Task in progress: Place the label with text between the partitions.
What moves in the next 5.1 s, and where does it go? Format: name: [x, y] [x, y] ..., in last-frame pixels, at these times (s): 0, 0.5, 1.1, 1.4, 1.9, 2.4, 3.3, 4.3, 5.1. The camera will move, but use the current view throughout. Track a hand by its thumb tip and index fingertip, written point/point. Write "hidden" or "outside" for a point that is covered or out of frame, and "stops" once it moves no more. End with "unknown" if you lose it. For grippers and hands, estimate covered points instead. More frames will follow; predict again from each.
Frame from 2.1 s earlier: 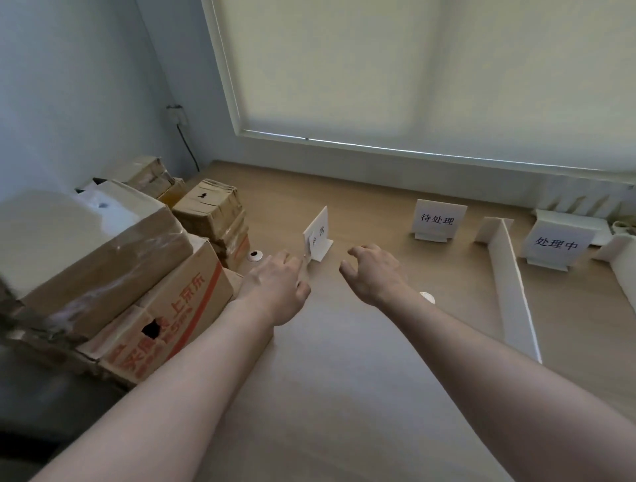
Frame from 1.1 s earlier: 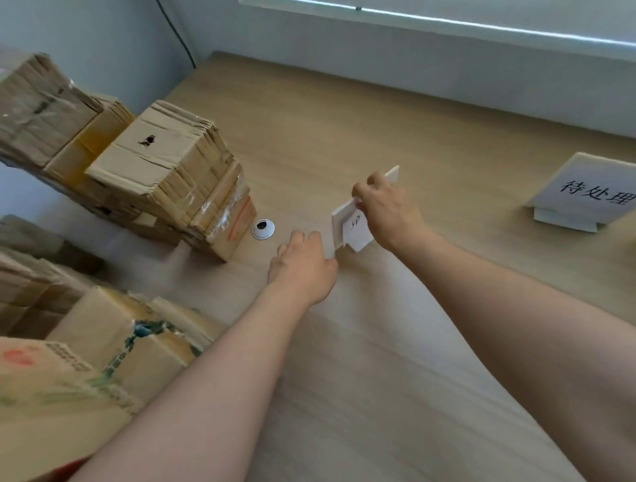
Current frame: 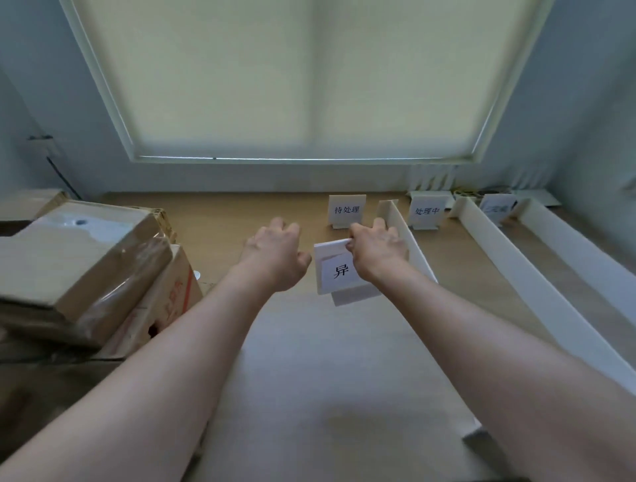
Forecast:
white sign reading 异常: [343, 268] [562, 346] outside outside outside outside [563, 203] stops
left hand: [305, 250]/[294, 234] [522, 322]/[500, 274] outside outside outside outside [573, 202]/[561, 196] [584, 202]/[569, 201] outside
right hand: [353, 245]/[356, 237] [600, 312]/[607, 300] outside outside outside outside [575, 193]/[576, 192] [589, 198]/[579, 195] outside

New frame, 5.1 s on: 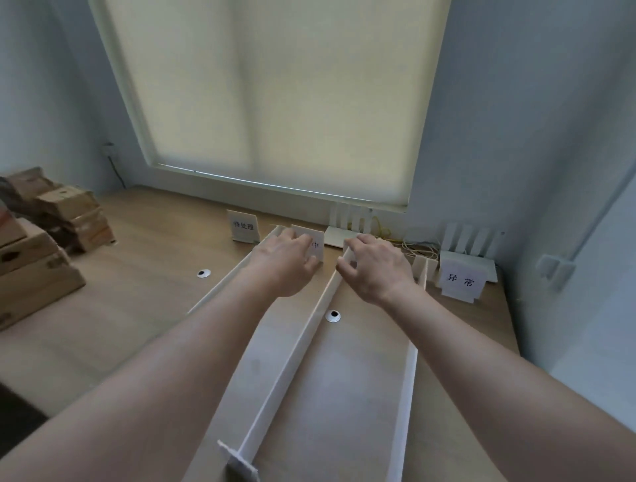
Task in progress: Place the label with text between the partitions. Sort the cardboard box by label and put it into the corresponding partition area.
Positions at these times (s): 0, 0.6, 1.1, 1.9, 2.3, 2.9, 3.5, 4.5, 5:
left hand: [316, 254]/[306, 246] outside outside outside outside outside outside outside outside
right hand: [338, 256]/[348, 240] outside/[20, 279] outside outside outside outside outside outside outside

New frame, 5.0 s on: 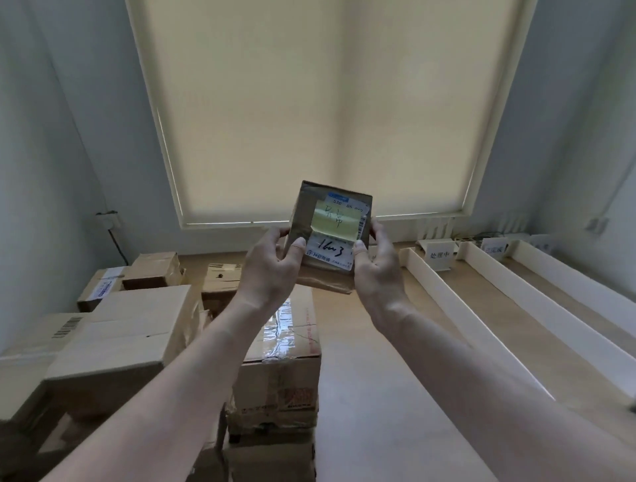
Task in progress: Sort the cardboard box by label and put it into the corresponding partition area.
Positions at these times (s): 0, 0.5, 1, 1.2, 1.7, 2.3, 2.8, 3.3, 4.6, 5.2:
small cardboard box with sticky note and numbered label: [329, 236] [538, 271] outside outside outside outside [605, 257] [565, 261] hidden hidden
left hand: [301, 234]/[300, 230] [511, 283]/[516, 245] outside outside outside outside [612, 262]/[597, 253] [573, 267]/[557, 256] outside outside
right hand: [361, 237]/[373, 212] [582, 287]/[588, 259] outside outside outside outside [623, 256]/[612, 251] [580, 262]/[572, 258] outside outside

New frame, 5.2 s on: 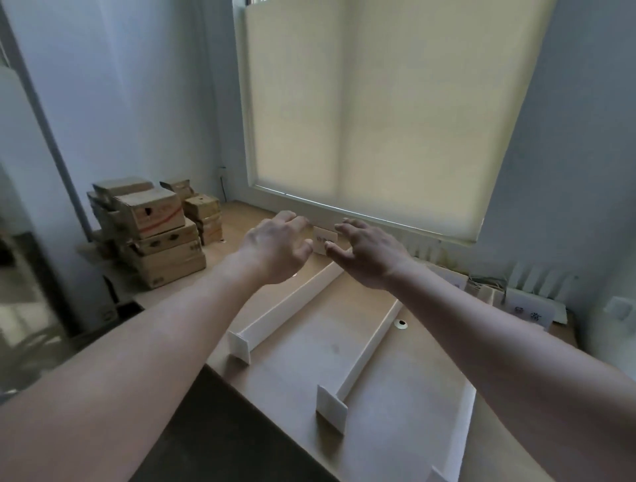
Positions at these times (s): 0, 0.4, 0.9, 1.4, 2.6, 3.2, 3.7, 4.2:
larger cardboard box with red print and sticky note: [151, 212] [151, 212] [151, 212] [151, 212] [156, 188] [152, 161] [138, 149] [141, 157]
left hand: [312, 238]/[307, 217] [151, 218]/[152, 198] [122, 197]/[121, 182] [118, 191]/[118, 181] [140, 173]/[145, 171] [125, 151]/[131, 160] [118, 142]/[132, 151] [118, 156]/[129, 151]
right hand: [324, 242]/[334, 223] [166, 223]/[192, 208] [131, 202]/[151, 186] [130, 187]/[146, 183] [148, 193]/[159, 190] [150, 158]/[160, 165] [133, 168]/[145, 156] [138, 157]/[150, 161]

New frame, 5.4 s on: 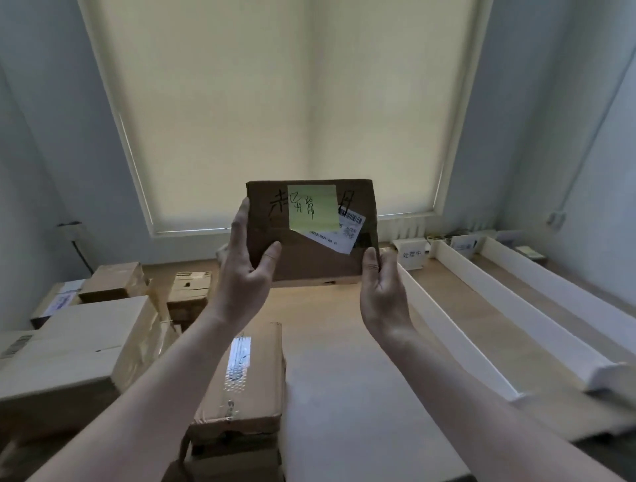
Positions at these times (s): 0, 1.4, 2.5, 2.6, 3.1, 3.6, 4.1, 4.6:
larger cardboard box with red print and sticky note: [312, 231] outside [622, 250] [607, 252] [569, 260] [571, 255] [578, 259] [578, 259]
left hand: [278, 245]/[248, 198] outside [625, 259]/[606, 250] [612, 261]/[594, 252] [575, 265]/[560, 259] [574, 260]/[558, 254] outside/[617, 243] outside
right hand: [371, 248]/[368, 268] outside outside/[634, 245] [625, 256]/[618, 248] [586, 263]/[576, 257] [587, 258]/[575, 253] outside/[624, 236] outside

